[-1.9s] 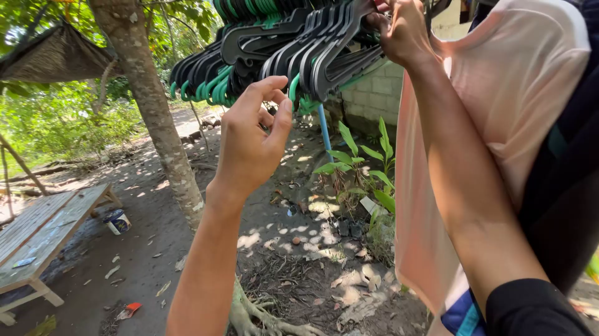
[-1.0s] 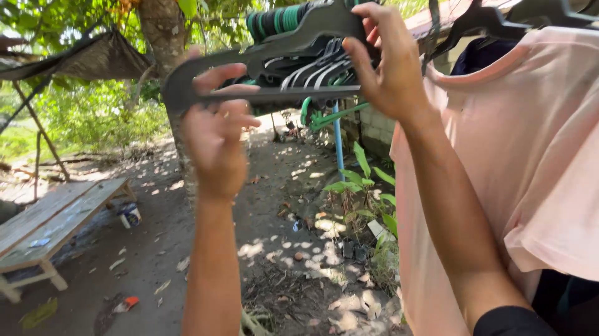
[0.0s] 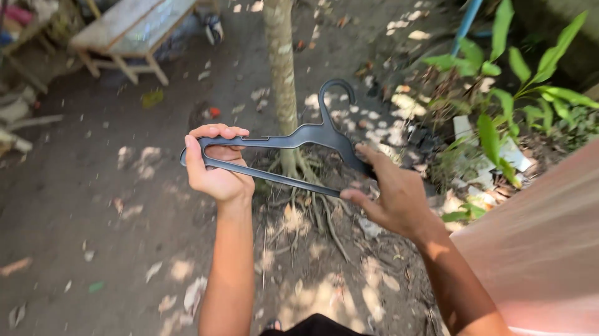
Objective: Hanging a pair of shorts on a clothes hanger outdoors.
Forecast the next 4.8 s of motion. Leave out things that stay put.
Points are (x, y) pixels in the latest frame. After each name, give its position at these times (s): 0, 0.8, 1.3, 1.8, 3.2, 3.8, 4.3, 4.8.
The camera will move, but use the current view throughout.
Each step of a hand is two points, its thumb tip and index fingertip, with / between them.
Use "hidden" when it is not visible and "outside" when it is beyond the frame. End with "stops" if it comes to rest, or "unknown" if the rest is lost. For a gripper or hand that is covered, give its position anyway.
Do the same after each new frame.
dark gray plastic hanger: (316, 134) (277, 170) (232, 226) (227, 217) (152, 223) (127, 243) (113, 276) (87, 308)
left hand: (181, 139)/(212, 133) (140, 221)/(162, 192) (132, 225)/(156, 192) (103, 243)/(126, 207) (28, 294)/(72, 273) outside/(14, 302) outside outside
right hand: (342, 190)/(358, 144) (300, 230)/(305, 200) (272, 267)/(268, 245) (251, 256)/(241, 244) (219, 230)/(215, 219) (191, 230)/(188, 223) (180, 241)/(179, 240) (164, 267)/(156, 264)

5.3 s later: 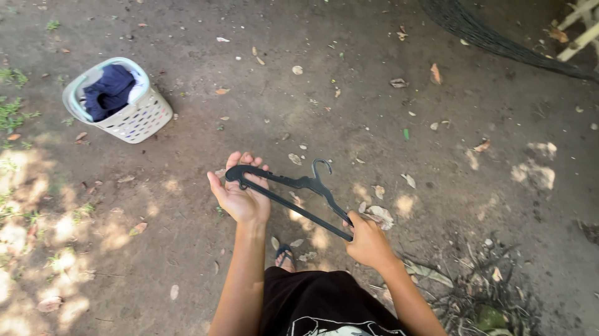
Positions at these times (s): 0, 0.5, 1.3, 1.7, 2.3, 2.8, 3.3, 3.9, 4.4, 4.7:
dark gray plastic hanger: (310, 184) (264, 159) (252, 117) (243, 94) (231, 90) (186, 91) (162, 92) (135, 64) (116, 31) (114, 21)
left hand: (206, 177)/(235, 153) (212, 169)/(215, 148) (195, 128)/(194, 115) (203, 106)/(198, 96) (163, 120)/(152, 113) (158, 113)/(143, 110) (102, 137)/(86, 135) (83, 107)/(72, 107) (73, 77)/(62, 77) (68, 69)/(58, 68)
right hand: (345, 238)/(347, 229) (300, 200)/(307, 200) (291, 139)/(298, 143) (283, 113)/(289, 118) (270, 98)/(285, 104) (230, 99)/(246, 103) (207, 93)/(216, 96) (177, 60)/(186, 64) (154, 22)/(163, 28) (152, 14)/(159, 18)

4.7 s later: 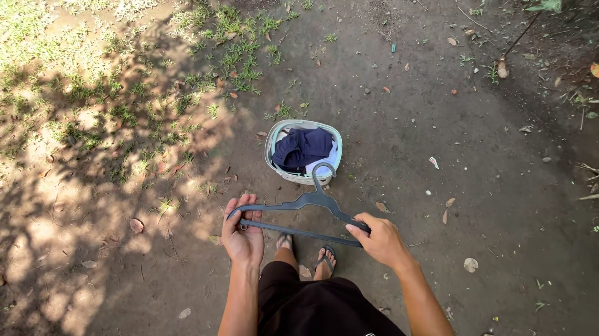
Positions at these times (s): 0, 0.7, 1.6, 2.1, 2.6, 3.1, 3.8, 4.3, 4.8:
dark gray plastic hanger: (315, 199) (315, 130) (326, 99) (339, 87) (351, 81) (350, 85) (341, 80) (341, 79) (355, 81)
navy blue shorts: (302, 147) (302, 147) (302, 147) (302, 147) (302, 147) (302, 147) (302, 147) (312, 129) (318, 104)
left hand: (238, 212)/(234, 200) (247, 129)/(249, 120) (265, 106)/(272, 104) (282, 100)/(289, 99) (287, 126)/(288, 128) (295, 145)/(297, 147) (295, 137)/(297, 136) (299, 137)/(295, 139) (311, 101)/(312, 97)
right hand: (351, 226)/(355, 225) (340, 153)/(344, 155) (337, 104)/(341, 110) (342, 86)/(347, 90) (356, 79)/(359, 87) (357, 84)/(360, 91) (346, 81)/(347, 83) (343, 79)/(343, 81) (359, 81)/(359, 85)

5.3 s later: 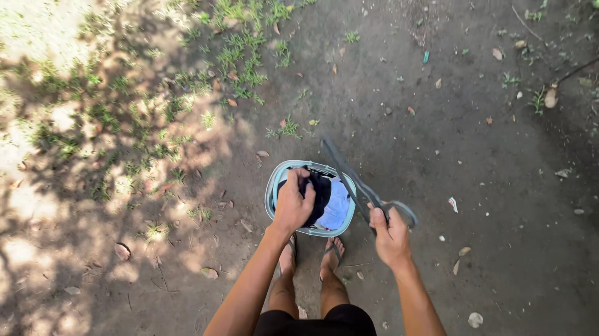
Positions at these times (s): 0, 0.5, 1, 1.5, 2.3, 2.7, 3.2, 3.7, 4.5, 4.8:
dark gray plastic hanger: (371, 196) (382, 198) (373, 204) (329, 229) (316, 219) (313, 219) (285, 217) (273, 232) (335, 278) (310, 273)
navy blue shorts: (313, 194) (312, 204) (300, 177) (291, 170) (320, 195) (309, 187) (309, 174) (309, 165) (333, 169) (325, 177)
left hand: (310, 187)/(306, 175) (328, 193)/(327, 185) (267, 184)/(268, 173) (174, 161)/(177, 152) (248, 226)/(238, 199) (228, 228)/(204, 222) (158, 279)/(155, 259) (124, 319)/(126, 291) (89, 308)/(80, 295) outside/(132, 308)
right hand: (378, 210)/(368, 210) (387, 220)/(367, 206) (382, 219)/(364, 210) (352, 220)/(341, 217) (331, 222)/(348, 245) (354, 298)/(383, 267) (417, 234)/(462, 241) (437, 244)/(455, 249) (485, 284)/(527, 285) (477, 276)/(513, 281)

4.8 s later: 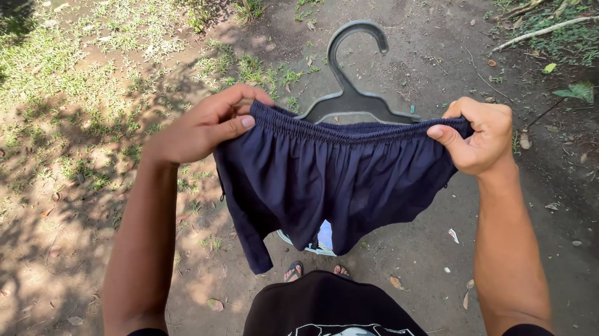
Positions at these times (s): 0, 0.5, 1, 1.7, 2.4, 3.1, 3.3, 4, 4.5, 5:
dark gray plastic hanger: (350, 103) (331, 96) (304, 108) (232, 112) (126, 161) (38, 160) (7, 160) outside outside outside
navy blue shorts: (332, 179) (327, 178) (315, 188) (265, 193) (187, 221) (132, 188) (107, 184) outside outside outside
left hand: (254, 118)/(275, 106) (240, 137)/(241, 132) (199, 152)/(203, 142) (136, 193)/(136, 192) (46, 280)/(53, 278) (15, 282)/(18, 281) outside outside outside outside
right hand: (431, 129)/(448, 129) (424, 121)/(442, 85) (398, 118)/(403, 119) (335, 99)/(336, 94) (219, 114)/(220, 107) (114, 92)/(112, 90) (79, 93)/(77, 91) outside outside outside

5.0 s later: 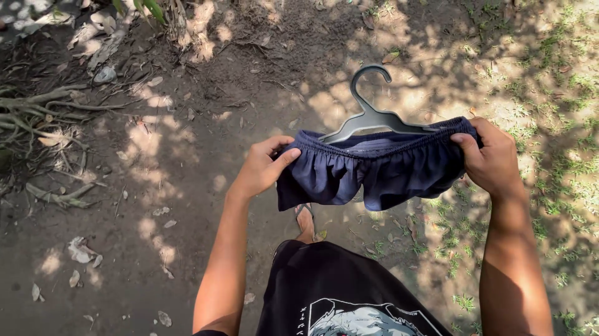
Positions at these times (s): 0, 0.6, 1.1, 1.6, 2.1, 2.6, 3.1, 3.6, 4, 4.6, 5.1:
dark gray plastic hanger: (372, 119) (356, 63) (344, 14) outside outside outside outside outside outside outside outside
navy blue shorts: (367, 170) (358, 103) (348, 52) (362, 13) outside outside outside outside outside outside outside
left hand: (295, 154)/(297, 146) (287, 98)/(288, 92) (287, 51)/(287, 47) (309, 28)/(306, 23) (310, 17)/(305, 9) (292, 3)/outside outside outside outside outside outside
right hand: (458, 136)/(459, 133) (434, 70)/(434, 64) (412, 11)/(411, 6) outside outside outside outside outside outside outside outside

